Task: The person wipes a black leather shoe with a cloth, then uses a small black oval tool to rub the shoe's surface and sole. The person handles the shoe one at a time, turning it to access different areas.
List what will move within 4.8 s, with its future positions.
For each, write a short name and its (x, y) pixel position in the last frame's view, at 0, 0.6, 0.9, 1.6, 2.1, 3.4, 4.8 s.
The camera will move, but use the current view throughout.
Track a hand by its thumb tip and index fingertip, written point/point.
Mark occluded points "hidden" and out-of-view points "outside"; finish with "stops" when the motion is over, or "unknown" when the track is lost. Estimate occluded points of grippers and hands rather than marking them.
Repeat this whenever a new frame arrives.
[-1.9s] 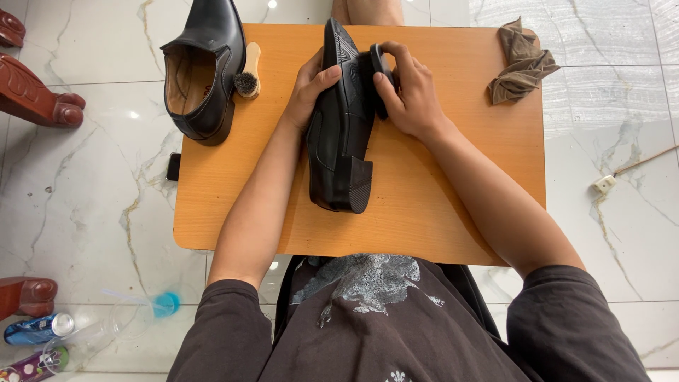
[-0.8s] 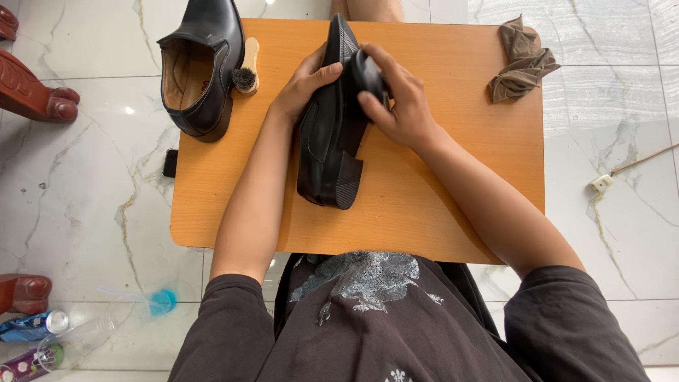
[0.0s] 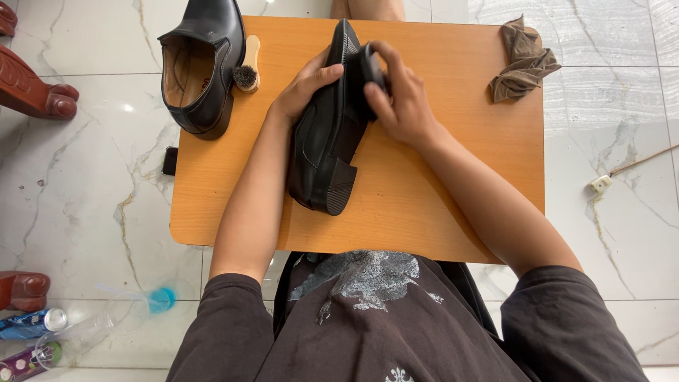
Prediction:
black leather shoe: (328, 125) (328, 115) (325, 101) (321, 93) (318, 92) (323, 86) (304, 71)
small black oval polishing sponge: (369, 74) (368, 86) (365, 83) (352, 107) (345, 110) (359, 90) (373, 85)
left hand: (339, 68)/(354, 45) (325, 57)/(344, 34) (306, 42)/(336, 32) (305, 62)/(318, 7) (307, 55)/(328, 16) (297, 49)/(307, 7) (272, 39)/(289, 15)
right hand: (365, 91)/(377, 47) (367, 90)/(376, 47) (358, 101)/(370, 54) (348, 127)/(352, 66) (342, 139)/(342, 75) (352, 104)/(346, 68) (368, 94)/(363, 64)

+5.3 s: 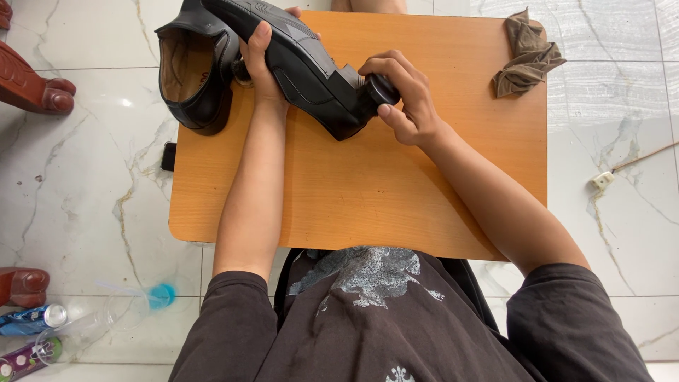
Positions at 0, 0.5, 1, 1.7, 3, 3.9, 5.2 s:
black leather shoe: (300, 64) (301, 62) (301, 61) (302, 62) (348, 105) (349, 143) (351, 169)
small black oval polishing sponge: (379, 90) (386, 79) (388, 77) (387, 76) (391, 68) (399, 68) (404, 66)
left hand: (265, 30)/(280, 7) (267, 27)/(262, 1) (266, 29)/outside (268, 25)/outside (323, 62)/(356, 59) (352, 107)/(368, 75) (368, 134)/(384, 111)
right hand: (381, 103)/(366, 69) (392, 88)/(378, 65) (387, 77)/(383, 59) (384, 73)/(382, 58) (389, 74)/(391, 50) (416, 65)/(395, 47) (434, 39)/(388, 50)

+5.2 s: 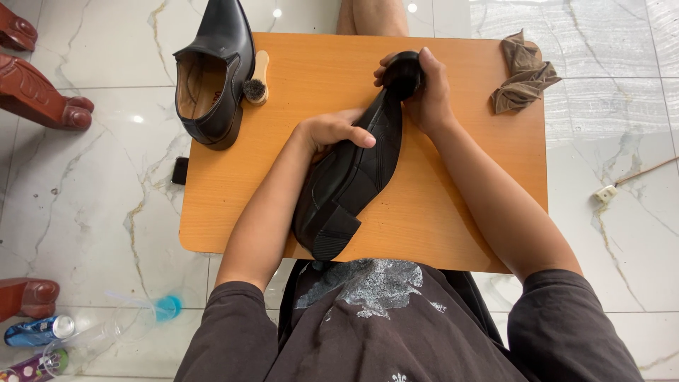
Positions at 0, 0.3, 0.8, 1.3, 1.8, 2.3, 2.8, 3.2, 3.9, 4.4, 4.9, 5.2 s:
black leather shoe: (352, 175) (351, 175) (349, 176) (353, 177) (352, 175) (352, 179) (350, 177) (348, 163) (352, 142) (339, 133) (338, 122) (336, 119)
small black oval polishing sponge: (402, 74) (399, 72) (418, 65) (394, 81) (399, 78) (398, 84) (387, 84) (391, 75) (382, 89) (374, 109) (370, 106) (367, 117)
left hand: (368, 141)/(384, 119) (370, 144)/(386, 120) (370, 146)/(388, 112) (373, 149)/(385, 123) (378, 142)/(386, 127) (374, 150)/(386, 128) (372, 144)/(394, 115) (371, 114)/(379, 73) (364, 81)/(353, 76) (329, 54)/(335, 63) (311, 45)/(318, 57) (303, 43)/(312, 50)
right hand: (430, 48)/(386, 60) (424, 42)/(383, 64) (463, 35)/(402, 58) (404, 59)/(377, 71) (419, 59)/(380, 70) (411, 63)/(381, 72) (394, 83)/(375, 72) (382, 87)/(383, 51) (372, 102)/(381, 72) (366, 128)/(371, 94) (365, 120)/(375, 91) (366, 137)/(362, 98)

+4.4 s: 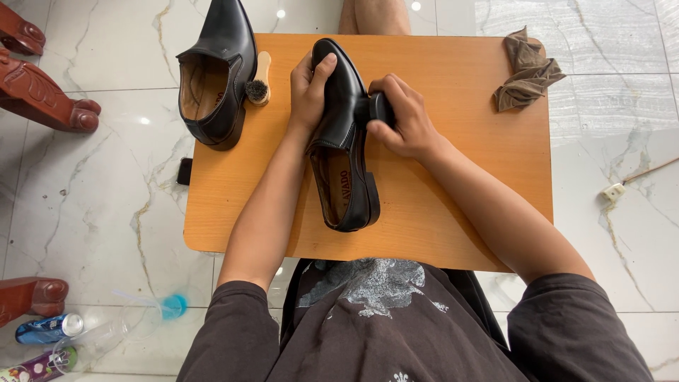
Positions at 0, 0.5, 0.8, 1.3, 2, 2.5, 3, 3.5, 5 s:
black leather shoe: (342, 134) (340, 122) (339, 120) (335, 115) (337, 113) (335, 113) (334, 112) (337, 112) (337, 147)
left hand: (331, 55)/(337, 63) (313, 46)/(320, 58) (305, 44)/(314, 52) (293, 40)/(309, 50) (294, 38)/(308, 49) (291, 38)/(308, 47) (295, 35)/(306, 53) (298, 36)/(310, 48) (363, 73)/(360, 83)
right hand: (368, 129)/(373, 94) (367, 121)/(377, 92) (368, 138)/(364, 98) (367, 121)/(369, 83) (377, 113)/(374, 114) (371, 109)/(383, 106) (372, 117)/(376, 116) (373, 107)/(380, 103) (384, 103)/(392, 95)

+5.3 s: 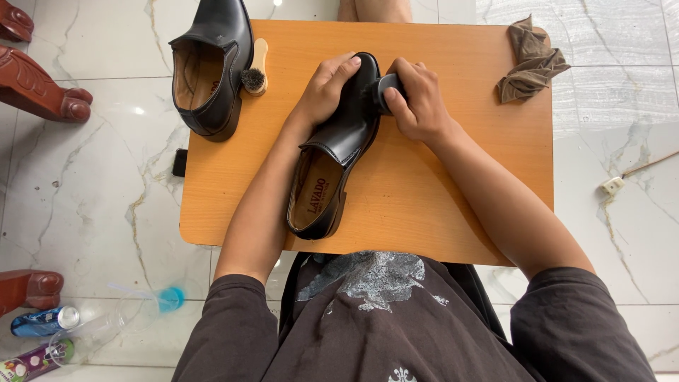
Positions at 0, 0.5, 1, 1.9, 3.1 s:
black leather shoe: (335, 145) (341, 150) (361, 165) (363, 161) (368, 155)
small black oval polishing sponge: (385, 92) (391, 82) (396, 73) (384, 80) (381, 81)
left hand: (357, 59)/(364, 78) (363, 72)/(373, 80) (369, 93)/(394, 62) (360, 87)/(384, 45) (357, 73)/(367, 43)
right hand: (386, 86)/(400, 87) (388, 75)/(402, 79) (406, 56)/(412, 73) (388, 79)/(404, 76) (378, 96)/(395, 74)

